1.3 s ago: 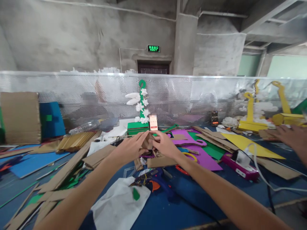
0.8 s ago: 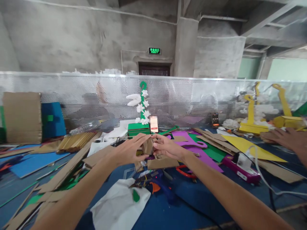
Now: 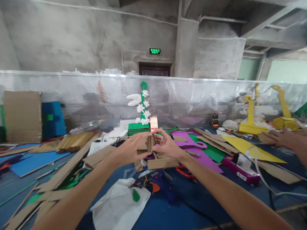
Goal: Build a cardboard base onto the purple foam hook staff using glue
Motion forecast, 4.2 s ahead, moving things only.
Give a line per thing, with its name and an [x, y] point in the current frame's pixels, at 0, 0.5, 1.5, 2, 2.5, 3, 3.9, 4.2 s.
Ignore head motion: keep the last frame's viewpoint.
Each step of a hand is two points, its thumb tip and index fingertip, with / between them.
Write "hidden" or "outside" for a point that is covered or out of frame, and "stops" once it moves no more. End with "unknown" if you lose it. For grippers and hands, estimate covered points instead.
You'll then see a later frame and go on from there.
left hand: [149, 152]/[151, 135] [152, 147]/[152, 131] [129, 147]/[131, 144] [122, 148]/[122, 150] [109, 149]/[110, 144] [104, 154]/[103, 150] [141, 147]/[140, 141] unknown
right hand: [152, 151]/[153, 135] [151, 149]/[149, 139] [149, 151]/[149, 141] [149, 152]/[149, 142] [149, 151]/[149, 141] [150, 151]/[150, 141] [151, 142]/[151, 140] [153, 139]/[153, 140]

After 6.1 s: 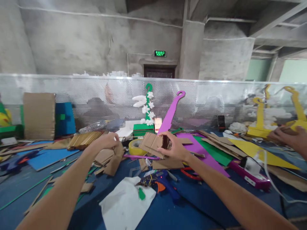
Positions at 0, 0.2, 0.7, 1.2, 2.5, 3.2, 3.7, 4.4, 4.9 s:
purple foam hook staff: [170, 115] [166, 110] [166, 111] [166, 110] [144, 101] [141, 99] [140, 99] stops
folded cardboard base: [154, 144] [154, 146] [154, 147] [153, 146] [145, 151] [141, 151] stops
brown cardboard strip: [114, 160] [115, 161] [114, 162] [114, 162] [113, 168] stops
left hand: [119, 145]/[118, 143] [123, 141]/[123, 139] unknown
right hand: [158, 149]/[158, 137] [159, 153]/[158, 139] [159, 155]/[158, 140] [159, 155]/[158, 141] [158, 157]/[155, 139] [168, 160]/[166, 154] unknown

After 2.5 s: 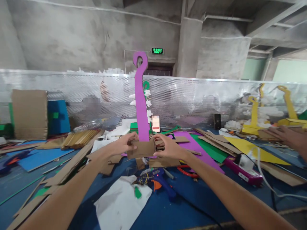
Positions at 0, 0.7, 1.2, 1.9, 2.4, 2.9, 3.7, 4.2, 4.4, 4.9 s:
purple foam hook staff: [141, 99] [137, 97] [136, 97] [134, 98] [135, 99] [136, 99] [137, 99] [138, 98] [139, 97] [137, 100]
folded cardboard base: [141, 149] [137, 150] [137, 150] [137, 150] [137, 150] [137, 150] [137, 149] [137, 144] stops
blue glue gun: [164, 183] [164, 183] [164, 183] [164, 183] [164, 183] [163, 169] [159, 156] [158, 150] [157, 149] [156, 145]
white paper sheet: [122, 203] [122, 203] [122, 203] [122, 203] [122, 203] [126, 194] [131, 186] [134, 168] [135, 167] [135, 171]
right hand: [154, 156]/[152, 138] [164, 158]/[163, 153] unknown

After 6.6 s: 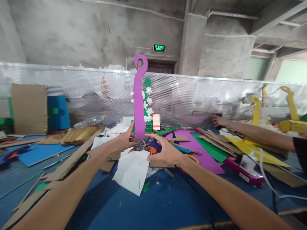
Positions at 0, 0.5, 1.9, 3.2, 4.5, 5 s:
purple foam hook staff: [139, 98] [139, 98] [122, 94] [113, 89] [116, 93] [118, 92]
blue glue gun: [154, 145] [155, 145] [164, 133] [167, 130] [169, 133] [169, 132]
white paper sheet: [132, 171] [136, 172] [134, 177] stops
left hand: [139, 145]/[134, 121] [139, 145]/[135, 121] [135, 142]/[141, 135] [136, 138]/[140, 134] stops
right hand: [147, 161]/[145, 135] [152, 159]/[145, 136] [157, 138]/[161, 139] [166, 131]/[165, 141] [168, 128]/[164, 140] [164, 132]/[166, 141]

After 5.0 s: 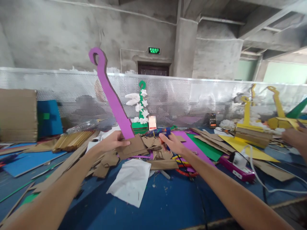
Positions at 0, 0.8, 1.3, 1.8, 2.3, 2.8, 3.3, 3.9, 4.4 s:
purple foam hook staff: [111, 96] [108, 95] [109, 95] [106, 95] [99, 93] stops
folded cardboard base: [132, 147] [131, 146] [130, 146] [130, 146] [128, 144] stops
left hand: [131, 144]/[135, 138] [130, 142]/[134, 137] [129, 143]/[134, 137] [129, 142]/[132, 137] [128, 140]/[129, 135] stops

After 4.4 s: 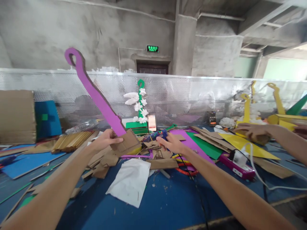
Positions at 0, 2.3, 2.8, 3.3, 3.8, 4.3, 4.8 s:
purple foam hook staff: [95, 94] hidden [126, 109] [121, 105] [122, 104] [127, 104] [129, 115]
folded cardboard base: [126, 142] hidden [130, 150] [130, 146] [129, 145] [130, 148] [128, 150]
blue glue gun: [161, 135] [171, 150] [171, 150] [171, 150] [171, 150] [171, 150] [170, 148]
translucent glue stick: hidden hidden hidden [158, 119] [163, 109] hidden hidden
right hand: [156, 139]/[162, 147] [166, 126]/[167, 124] unknown

